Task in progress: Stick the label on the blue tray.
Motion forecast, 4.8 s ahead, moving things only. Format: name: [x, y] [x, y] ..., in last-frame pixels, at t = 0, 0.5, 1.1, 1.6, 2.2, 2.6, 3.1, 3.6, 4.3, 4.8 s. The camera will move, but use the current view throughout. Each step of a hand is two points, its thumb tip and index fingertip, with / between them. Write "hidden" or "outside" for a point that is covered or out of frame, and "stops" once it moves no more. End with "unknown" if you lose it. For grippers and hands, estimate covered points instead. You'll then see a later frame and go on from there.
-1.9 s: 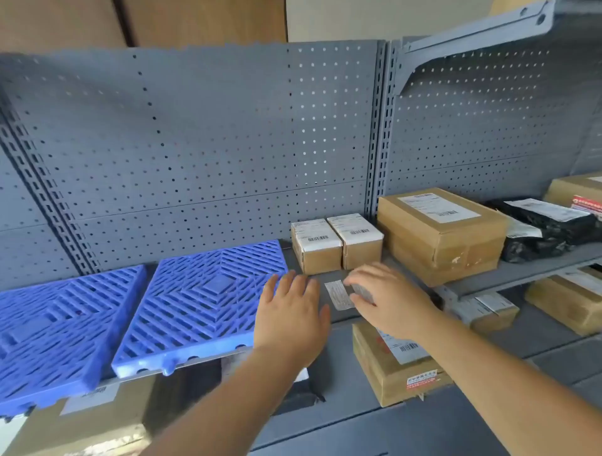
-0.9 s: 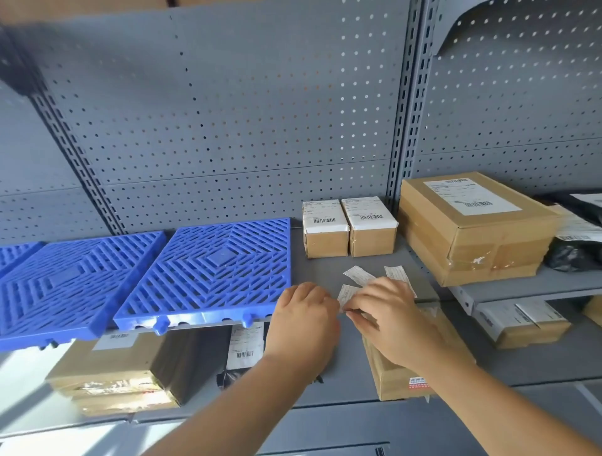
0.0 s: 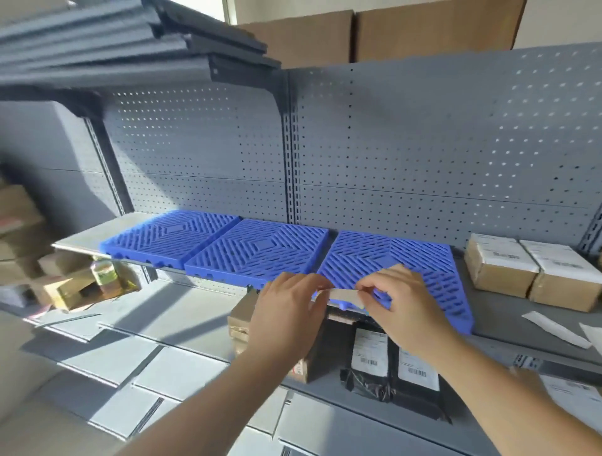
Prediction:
white paper label: [344, 296] [183, 292] [161, 242] [154, 236] [145, 247] stops
left hand: [325, 291]/[325, 289] [157, 295]/[160, 290] [144, 244]/[145, 241] [135, 231]/[142, 234] [128, 246]/[132, 248] [128, 246]/[133, 248] [128, 247]/[130, 247] [139, 239]/[147, 232] [263, 278]/[278, 253] [432, 357]/[446, 320]
right hand: [359, 296]/[358, 297] [195, 292]/[193, 290] [175, 240]/[173, 241] [167, 240]/[162, 239] [151, 252]/[151, 255] [149, 253]/[149, 254] [148, 253]/[149, 252] [154, 245]/[166, 238] [299, 289]/[323, 272] [497, 385]/[531, 367]

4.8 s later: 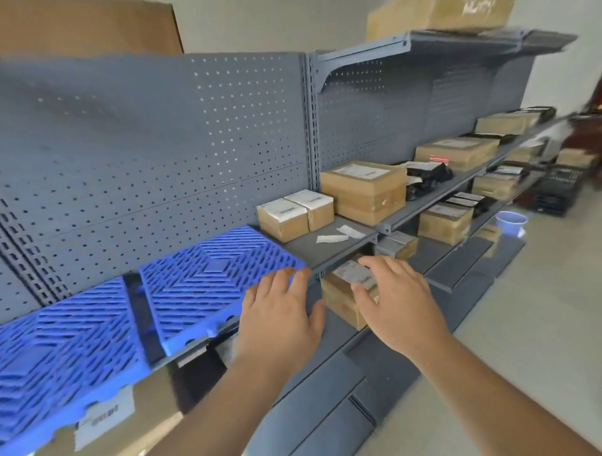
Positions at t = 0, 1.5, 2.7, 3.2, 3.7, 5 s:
white paper label: [331, 239] [336, 236] [307, 244] [173, 316] [65, 370] [1, 430]
left hand: [320, 300]/[306, 270] [350, 244]/[343, 240] [302, 244]/[303, 241] [152, 326]/[153, 325] [29, 383]/[36, 375] outside
right hand: [357, 283]/[359, 261] [354, 254]/[344, 247] [312, 243]/[312, 243] [189, 305]/[183, 306] [92, 356]/[92, 359] [43, 415]/[43, 422]

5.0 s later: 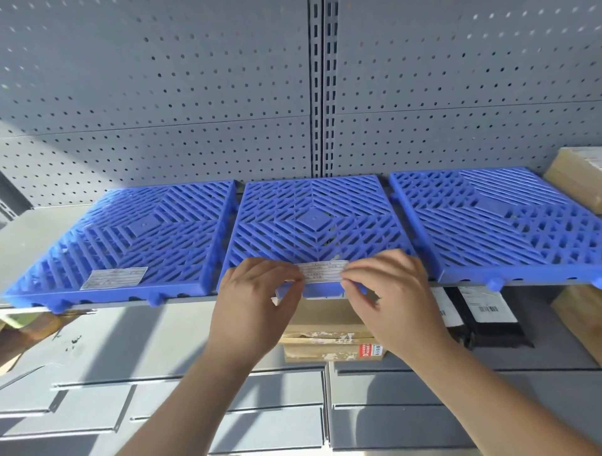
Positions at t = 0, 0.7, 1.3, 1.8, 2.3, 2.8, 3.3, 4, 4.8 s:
white paper label: [322, 272] [322, 272] [339, 272] stops
white paper label: outside outside outside outside outside outside outside outside [551, 233]
left hand: [298, 281]/[300, 278] [296, 282]/[298, 279] [354, 273]/[350, 257] outside outside outside outside outside [565, 229]/[554, 229]
right hand: [349, 278]/[345, 282] [350, 281]/[347, 282] [397, 280]/[402, 259] outside outside outside outside outside outside

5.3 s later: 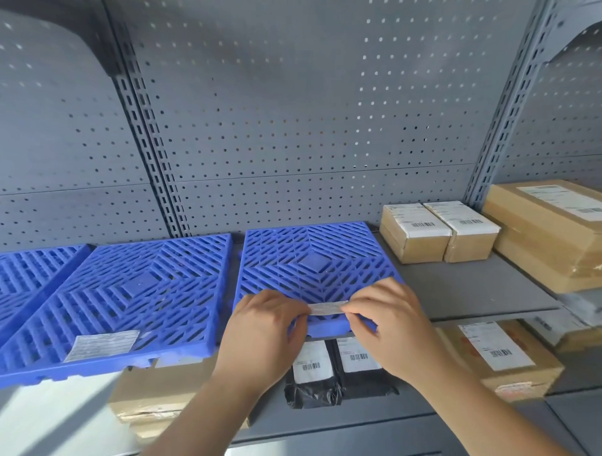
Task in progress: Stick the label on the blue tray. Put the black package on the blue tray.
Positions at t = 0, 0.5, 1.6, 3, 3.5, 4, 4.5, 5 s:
black package with white label: [312, 370] [312, 370] [312, 370] [312, 360] [312, 360] [313, 383] [316, 426] outside
black package with white label: [360, 366] [360, 366] [360, 366] [359, 353] [363, 354] [373, 377] [404, 419] outside
left hand: [297, 316]/[304, 316] [312, 321]/[312, 320] [356, 352]/[360, 340] [326, 369]/[312, 354] [339, 372]/[311, 351] [340, 401]/[315, 367] [350, 450]/[319, 400] outside
right hand: [354, 313]/[346, 315] [358, 321]/[354, 325] [384, 334]/[381, 330] [338, 363]/[349, 338] [348, 373]/[355, 343] [359, 397]/[365, 364] [384, 442]/[391, 395] outside

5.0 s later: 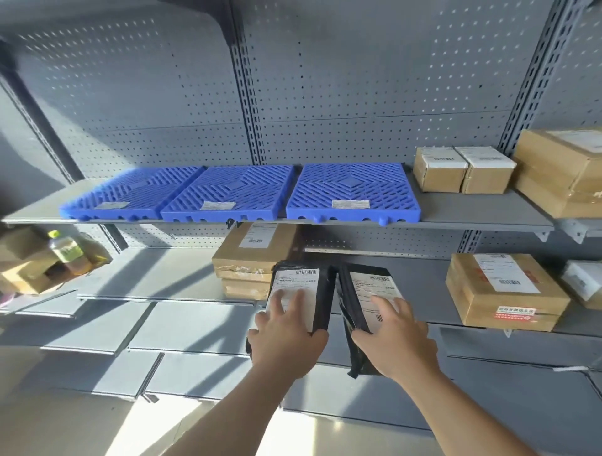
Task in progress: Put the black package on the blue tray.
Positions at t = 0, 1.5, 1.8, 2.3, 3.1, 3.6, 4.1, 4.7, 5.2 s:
black package with white label: [294, 306] [12, 148] [53, 150] [85, 158] [81, 161] [80, 167] hidden hidden hidden
black package with white label: [375, 310] [134, 157] [152, 161] [164, 171] [164, 175] [165, 174] [165, 174] hidden hidden
left hand: [319, 330]/[303, 292] [55, 169]/[40, 143] [84, 166]/[77, 148] [114, 172]/[111, 161] [112, 165]/[114, 157] [140, 160]/[146, 145] [243, 209]/[256, 182] [508, 373]/[526, 329] outside
right hand: [355, 326]/[371, 295] [93, 164]/[118, 139] [112, 162]/[136, 149] [122, 169]/[146, 162] [119, 155]/[150, 154] [151, 157]/[182, 150] [254, 207]/[296, 198] [551, 402]/outside outside

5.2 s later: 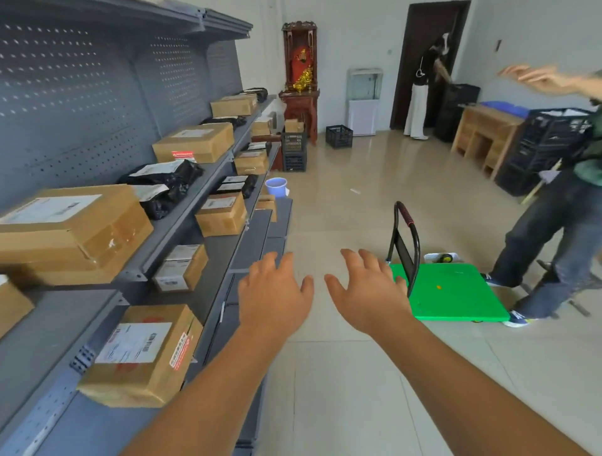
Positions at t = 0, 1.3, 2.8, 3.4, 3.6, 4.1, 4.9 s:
crinkled black package with white label: [150, 199] [150, 199] [141, 191] [141, 193] [151, 191] [178, 165] [208, 216]
crinkled black package with white label: [167, 176] [167, 176] [168, 168] [170, 171] [178, 168] [195, 147] [206, 160]
left hand: [310, 271]/[290, 249] [277, 158]/[264, 150] [161, 187]/[130, 187] [157, 187]/[129, 189] [167, 184]/[139, 187] [189, 160]/[165, 154] [216, 186]/[195, 184]
right hand: [329, 272]/[344, 247] [284, 154]/[283, 148] [150, 172]/[144, 168] [164, 179]/[153, 172] [172, 177]/[164, 174] [191, 155]/[173, 147] [209, 171]/[164, 154]

